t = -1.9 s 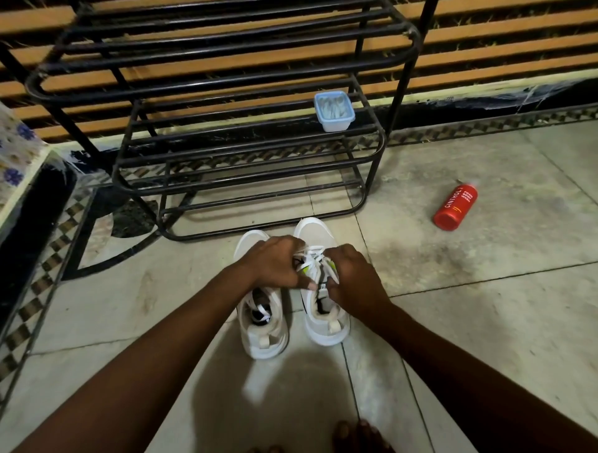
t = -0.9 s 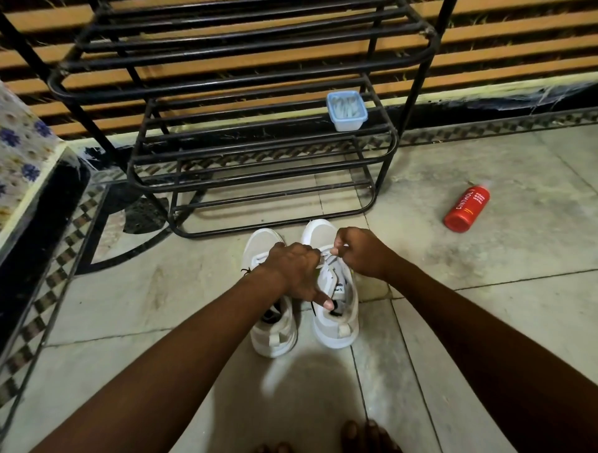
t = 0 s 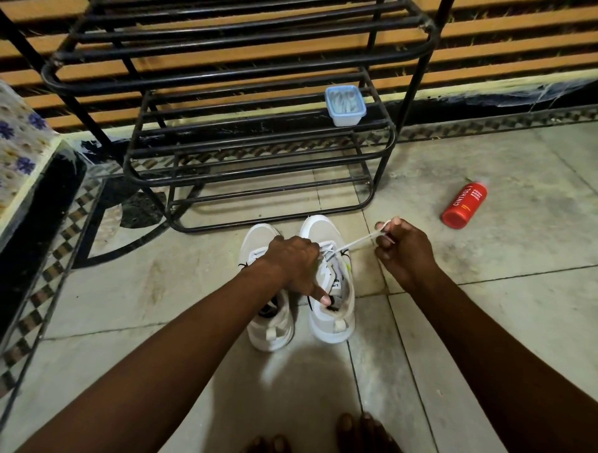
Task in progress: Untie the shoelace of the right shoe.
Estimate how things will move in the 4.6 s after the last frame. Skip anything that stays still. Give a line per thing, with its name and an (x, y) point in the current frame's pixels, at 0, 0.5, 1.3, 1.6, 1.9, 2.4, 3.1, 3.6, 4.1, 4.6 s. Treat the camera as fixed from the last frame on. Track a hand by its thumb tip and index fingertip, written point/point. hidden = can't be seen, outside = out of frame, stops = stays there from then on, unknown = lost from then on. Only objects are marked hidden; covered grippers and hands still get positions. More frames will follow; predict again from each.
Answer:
white shoelace: (349, 248) (340, 249) (342, 245) (343, 252) (331, 253) (337, 253) (342, 257) (334, 254) (331, 251) (329, 248)
left hand: (330, 301)/(313, 256) (329, 303)/(312, 257) (330, 303)/(313, 257) (330, 302)/(314, 256) (330, 302)/(314, 257) (330, 302)/(311, 264) (327, 249)/(326, 238) (325, 255)/(325, 255) (321, 232)/(318, 250) (313, 235)/(323, 233)
right hand: (382, 231)/(387, 230) (358, 245)/(358, 248) (368, 223)/(364, 226) (382, 233)/(387, 228) (347, 261)/(342, 255) (364, 257)/(364, 258) (344, 282)/(340, 261) (344, 283)/(339, 265) stops

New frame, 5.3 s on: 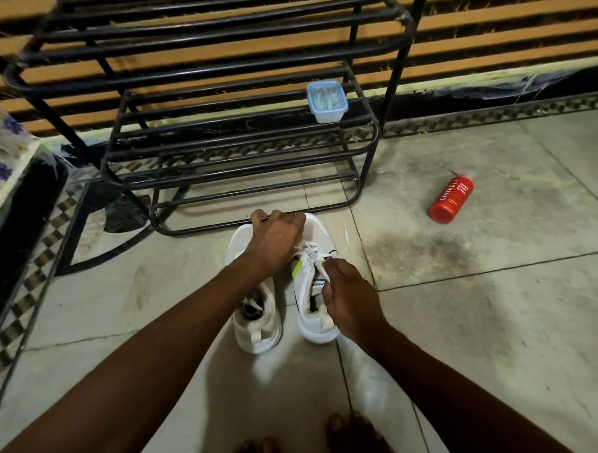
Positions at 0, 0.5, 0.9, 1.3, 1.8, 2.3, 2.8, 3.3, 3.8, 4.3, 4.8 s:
white shoelace: (309, 250) (309, 250) (287, 247) (311, 252) (303, 245) (303, 252) (307, 255) (316, 248) (318, 245) (321, 245) (322, 240)
left hand: (292, 240)/(299, 227) (297, 249)/(301, 243) (272, 191)/(275, 199) (311, 258)/(309, 255) (284, 243)/(289, 239) (300, 270)/(301, 229) (302, 282)/(300, 248) (303, 284)/(301, 244) (303, 282)/(301, 242) (303, 284)/(300, 256) (304, 283)/(302, 248)
right hand: (328, 284)/(326, 268) (328, 284)/(326, 269) (329, 287)/(326, 270) (332, 278)/(328, 262) (340, 276)/(333, 261) (327, 277)/(329, 258) (319, 258)/(314, 253) (329, 235)/(334, 236) (333, 223)/(334, 226) (350, 224)/(351, 222) (345, 208)/(343, 212)

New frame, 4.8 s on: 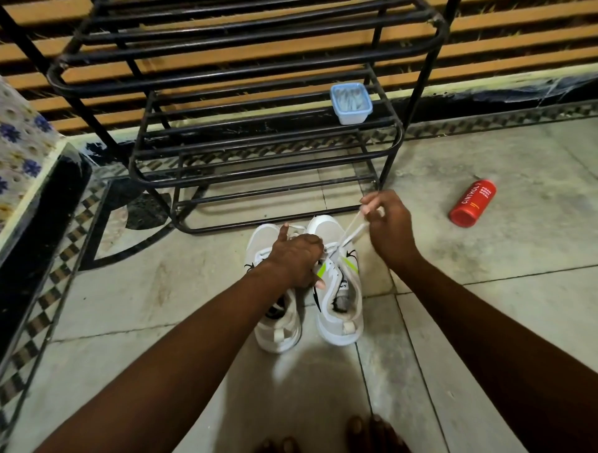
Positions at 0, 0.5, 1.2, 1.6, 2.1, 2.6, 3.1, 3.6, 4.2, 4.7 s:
white shoelace: (344, 241) (335, 250) (335, 250) (327, 252) (335, 244) (350, 247) (343, 253) (332, 253) (319, 235) (324, 251)
left hand: (324, 284)/(321, 248) (323, 283)/(321, 248) (323, 284)/(321, 247) (336, 284)/(318, 245) (345, 286)/(321, 249) (344, 284)/(321, 251) (315, 259)/(316, 247) (314, 254)/(318, 251) (298, 202)/(307, 201) (304, 242)/(299, 241)
right hand: (368, 209)/(366, 213) (353, 245)/(354, 250) (347, 225)/(350, 231) (338, 254)/(343, 254) (348, 227)/(353, 230) (375, 224)/(383, 227) (387, 265)/(380, 260) (344, 289)/(344, 262) (341, 291)/(338, 271) (341, 291)/(338, 269)

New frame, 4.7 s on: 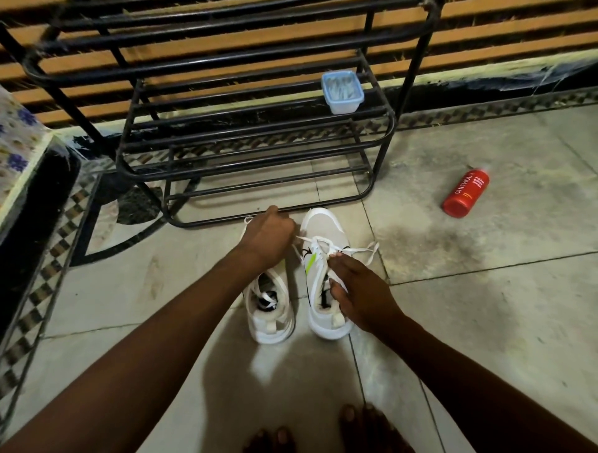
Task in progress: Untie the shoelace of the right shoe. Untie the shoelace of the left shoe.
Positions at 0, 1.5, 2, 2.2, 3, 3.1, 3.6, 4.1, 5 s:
white shoelace: (317, 244) (314, 242) (313, 241) (315, 240) (300, 238) (292, 235) (310, 208) (271, 190) (377, 205)
left hand: (296, 235)/(292, 234) (308, 204)/(299, 209) (308, 249)/(313, 219) (302, 248)/(305, 243) (290, 218)/(295, 221) (280, 217)/(286, 214) (306, 184)/(311, 189) (226, 151)/(234, 156) (395, 175)/(381, 189)
right hand: (333, 283)/(331, 262) (336, 282)/(334, 260) (342, 280)/(338, 255) (341, 281)/(337, 256) (345, 282)/(337, 254) (346, 281)/(338, 253) (308, 244)/(310, 214) (314, 227)/(311, 229) (384, 216)/(372, 216)

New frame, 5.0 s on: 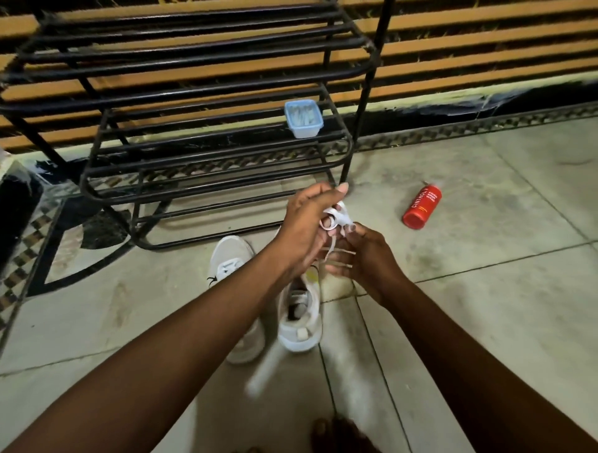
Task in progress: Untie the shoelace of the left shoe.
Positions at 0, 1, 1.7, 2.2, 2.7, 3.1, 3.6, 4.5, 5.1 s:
white sneaker with green stripes: (299, 299) (299, 299) (299, 299) (299, 299) (296, 288) (300, 284) (284, 284) stops
white shoelace: (335, 220) (372, 284) (383, 280) (371, 281) (387, 279) stops
white shoelace: (228, 269) (228, 269) (228, 269) (228, 269) (228, 269) (228, 269) (228, 269) (240, 283) (237, 280)
left hand: (347, 193)/(334, 205) (368, 275)/(372, 268) (365, 290)/(371, 285) (355, 279)/(362, 269) (298, 302)/(288, 287) (295, 290)/(292, 281) (233, 321)/(224, 303) (231, 296)/(233, 288) (208, 277)/(210, 272)
right hand: (343, 230)/(332, 230) (401, 275)/(391, 265) (399, 286)/(391, 281) (382, 278)/(383, 267) (304, 297)/(313, 278) (320, 285)/(325, 275) (260, 303)/(262, 286) (248, 295)/(251, 296) (250, 296)/(253, 297)

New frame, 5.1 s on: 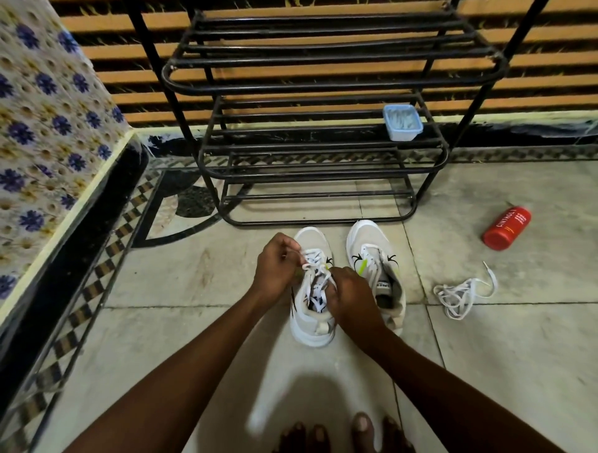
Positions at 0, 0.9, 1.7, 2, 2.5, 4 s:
white shoelace: (314, 266) (312, 270) (312, 267) (301, 267) (317, 267) (315, 269)
left hand: (295, 257)/(298, 252) (312, 264)/(310, 265) (295, 252)/(300, 253) (270, 248)/(270, 239) (300, 263)/(313, 268) (309, 298)/(308, 269)
right hand: (330, 282)/(330, 284) (331, 282)/(326, 285) (333, 287)/(328, 284) (330, 288)/(327, 288) (333, 296)/(330, 289) (326, 249)/(329, 250)

